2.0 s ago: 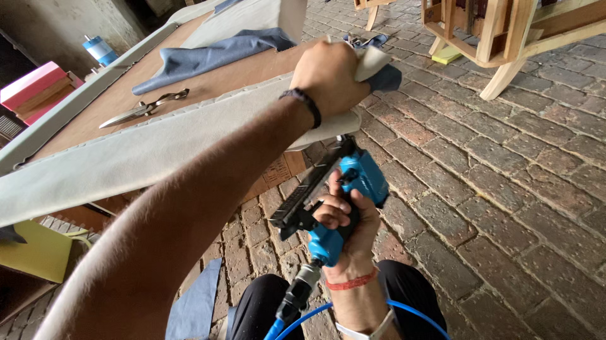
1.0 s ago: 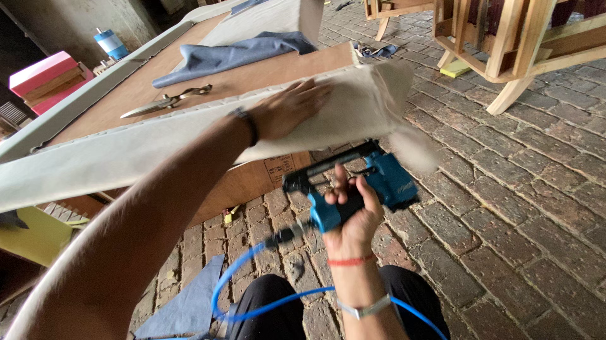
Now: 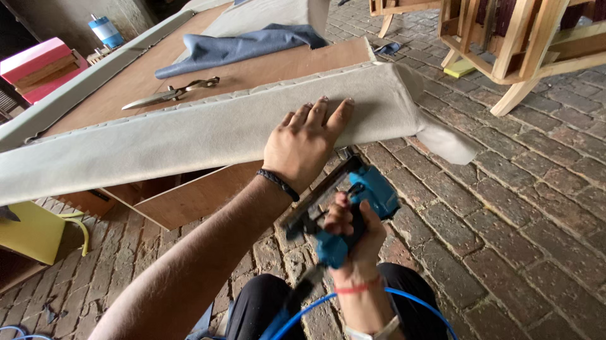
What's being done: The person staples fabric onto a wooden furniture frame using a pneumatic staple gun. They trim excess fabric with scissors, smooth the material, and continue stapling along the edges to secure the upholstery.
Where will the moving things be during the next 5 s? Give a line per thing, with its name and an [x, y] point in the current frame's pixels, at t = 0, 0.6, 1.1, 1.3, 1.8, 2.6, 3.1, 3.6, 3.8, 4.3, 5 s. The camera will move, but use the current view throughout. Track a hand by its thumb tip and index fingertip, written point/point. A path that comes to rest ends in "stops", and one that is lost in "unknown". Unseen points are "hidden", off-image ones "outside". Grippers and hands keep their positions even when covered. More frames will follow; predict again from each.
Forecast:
blue pneumatic staple gun: [345, 206] [338, 200] [322, 214] [318, 210] [373, 208] [340, 203] [323, 209] [322, 212] [340, 217] [520, 216] [383, 12]
light grey upholstery fabric: [208, 132] [207, 131] [201, 132] [199, 134] [216, 130] [208, 135] [205, 135] [204, 136] [206, 135] [148, 161] [148, 161]
left hand: [326, 135]/[348, 97] [330, 132]/[350, 96] [283, 148]/[326, 108] [292, 144]/[324, 109] [352, 130]/[373, 92] [322, 117]/[344, 110] [313, 93]/[341, 87] [310, 94]/[342, 86] [302, 88]/[337, 85] [295, 107]/[327, 115] [308, 155]/[323, 148]
right hand: [363, 199]/[346, 194] [358, 198]/[341, 181] [345, 211]/[324, 191] [341, 210]/[324, 191] [400, 213]/[379, 190] [364, 202]/[349, 189] [348, 206]/[336, 210] [348, 212]/[331, 198] [365, 216]/[342, 195] [465, 240]/[476, 210] [410, 45]/[383, 2]

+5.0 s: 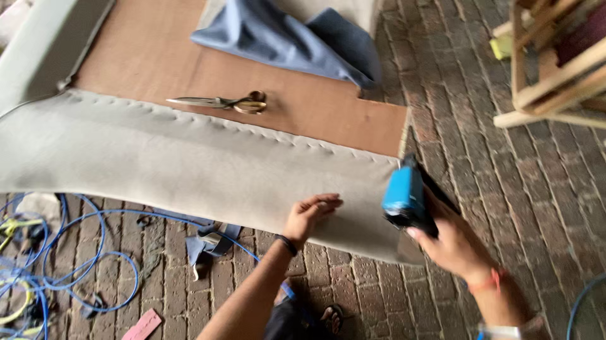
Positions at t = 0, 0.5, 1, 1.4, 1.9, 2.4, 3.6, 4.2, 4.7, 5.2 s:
blue pneumatic staple gun: [409, 200] [299, 86] [322, 77] [447, 197] stops
brass-handled scissors: [223, 103] [223, 103] [247, 133] [372, 222] [439, 223] [451, 115] [427, 169] [424, 201] [424, 221] [423, 180]
light grey upholstery fabric: [208, 170] [208, 170] [208, 170] [208, 170] [208, 170] [321, 194] [326, 187] [327, 180] [337, 183] [327, 180]
long grey-blue fabric strip: hidden hidden hidden hidden hidden hidden [403, 192] [409, 203] [424, 223] outside
left hand: [322, 203]/[334, 197] [252, 123]/[235, 124] [255, 141]/[253, 142] [401, 216]/[391, 223] [450, 215]/[430, 212] [385, 187]/[382, 189] [421, 190]/[415, 191] [449, 189]/[445, 190] [483, 209]/[479, 211] [439, 289]/[439, 330]
right hand: [412, 228]/[413, 194] [337, 123]/[307, 118] [323, 137]/[298, 116] [402, 182]/[396, 183] [483, 220]/[476, 214] [490, 111]/[482, 100] [448, 160]/[429, 145] [442, 194]/[430, 168] [442, 211]/[435, 184] [446, 173]/[430, 158]

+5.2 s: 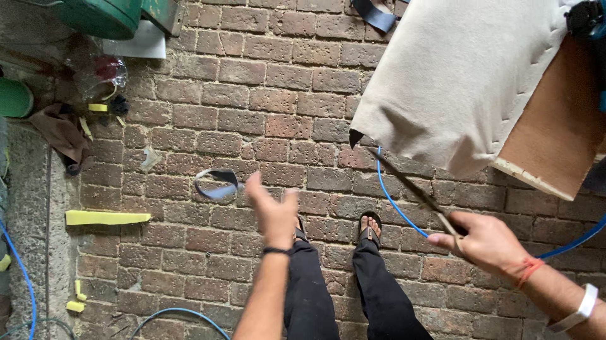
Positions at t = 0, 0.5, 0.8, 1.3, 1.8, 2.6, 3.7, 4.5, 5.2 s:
brass-handled scissors: [428, 203] [456, 184] [455, 185] [454, 188] [446, 185] [442, 185] [433, 193] [333, 177] [336, 173]
light grey upholstery fabric: [459, 80] [462, 69] [461, 73] [457, 82] [456, 85] [454, 90] [454, 86] [464, 117] [455, 115]
small grey-blue fabric scrap: hidden hidden hidden hidden hidden hidden hidden [369, 172] [354, 185]
left hand: [290, 188]/[254, 170] [357, 145]/[370, 140] [353, 142]/[363, 141] [357, 139]/[362, 146] [361, 136]/[364, 147] [351, 144]/[359, 151] [338, 137]/[339, 141] [343, 142]/[346, 136] [335, 146]/[338, 142]
right hand: [427, 238]/[445, 231] [442, 204]/[476, 202] [442, 208]/[474, 202] [442, 209]/[467, 201] [424, 198]/[432, 177] [421, 193]/[428, 181] [423, 206]/[423, 197] [298, 210]/[307, 227] [309, 203]/[313, 222]

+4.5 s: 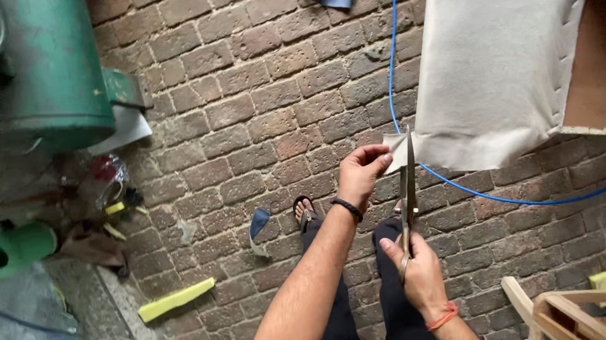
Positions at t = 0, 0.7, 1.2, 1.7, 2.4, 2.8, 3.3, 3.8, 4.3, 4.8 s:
brass-handled scissors: [408, 203] [409, 198] [407, 197] [504, 6] outside stops
light grey upholstery fabric: [492, 83] [485, 86] [479, 87] [479, 87] [479, 58] [497, 54] [494, 7] outside outside [510, 8]
small grey-blue fabric scrap: [395, 151] [387, 170] [344, 186] [369, 168] stops
left hand: [388, 157]/[387, 149] [386, 166]/[386, 160] [349, 185]/[347, 170] [377, 179]/[385, 162] [400, 134]/[443, 110] [411, 122]/[447, 103] [412, 111]/[462, 95] [427, 112]/[447, 116] [416, 119]/[441, 116] [423, 110]/[437, 116]
right hand: [385, 242]/[397, 252] [393, 232]/[401, 245] [389, 238]/[399, 255] [476, 57]/[498, 69] [432, 153]/[456, 112] [432, 141]/[459, 116] [468, 112]/[462, 109] [436, 154]/[445, 141] [447, 116]/[427, 116] [433, 111]/[418, 110]

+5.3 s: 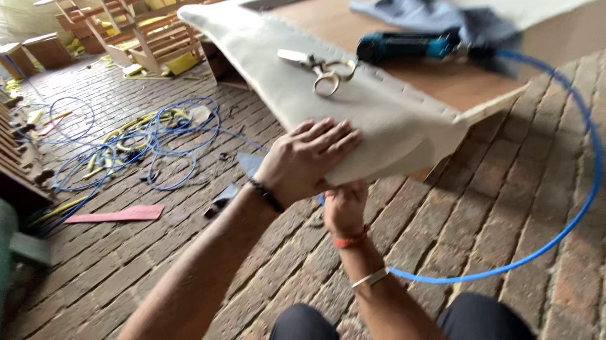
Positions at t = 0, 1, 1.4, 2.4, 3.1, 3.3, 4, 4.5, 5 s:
blue pneumatic staple gun: [407, 45] [386, 65] [477, 257] [342, 240] [442, 45] [417, 71] [434, 69] [434, 69] [408, 74]
light grey upholstery fabric: [346, 99] [321, 105] [348, 104] [344, 101] [310, 93] [301, 101] [315, 103] [305, 110] [309, 102]
left hand: [347, 175]/[360, 130] [314, 174]/[346, 142] [321, 163]/[351, 131] [316, 166]/[354, 132] [375, 116]/[365, 92] [384, 115]/[375, 98] [404, 154]/[399, 108] [396, 153]/[384, 114] [393, 155]/[386, 116]
right hand: [339, 173]/[335, 164] [386, 84]/[395, 52] [467, 269]/[459, 252] [366, 226]/[363, 244] [419, 83]/[452, 45] [402, 80]/[416, 55] [427, 163]/[415, 180] [384, 150]/[380, 155] [405, 91]/[402, 49]

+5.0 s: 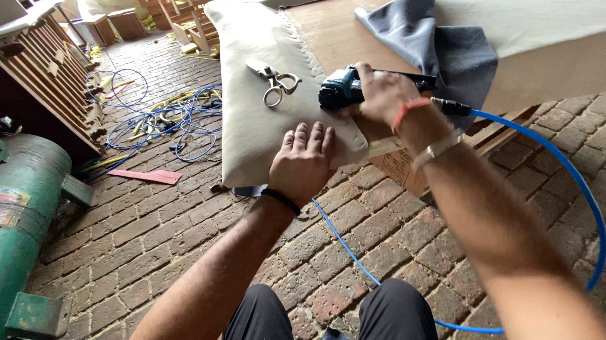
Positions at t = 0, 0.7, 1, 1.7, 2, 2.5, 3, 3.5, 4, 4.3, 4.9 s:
blue pneumatic staple gun: [369, 90] [361, 222] [350, 210] [324, 227] [308, 239] [307, 227] [303, 219] [284, 226] [272, 227] [309, 231] [321, 220]
left hand: [332, 165]/[328, 129] [335, 158]/[335, 124] [331, 152]/[331, 124] [277, 147]/[281, 117] [295, 181]/[305, 136] [294, 153]/[308, 125] [292, 149]/[310, 124] [271, 177]/[304, 129] [274, 133]/[294, 118] [303, 172]/[304, 121] [301, 165]/[322, 121]
right hand: [361, 106]/[367, 65] [381, 215]/[374, 218] [369, 205]/[368, 221] [342, 217]/[342, 243] [328, 230]/[329, 255] [325, 218]/[316, 221] [322, 208]/[309, 206] [302, 213]/[304, 238] [292, 213]/[287, 223] [328, 216]/[323, 235] [339, 208]/[334, 227]

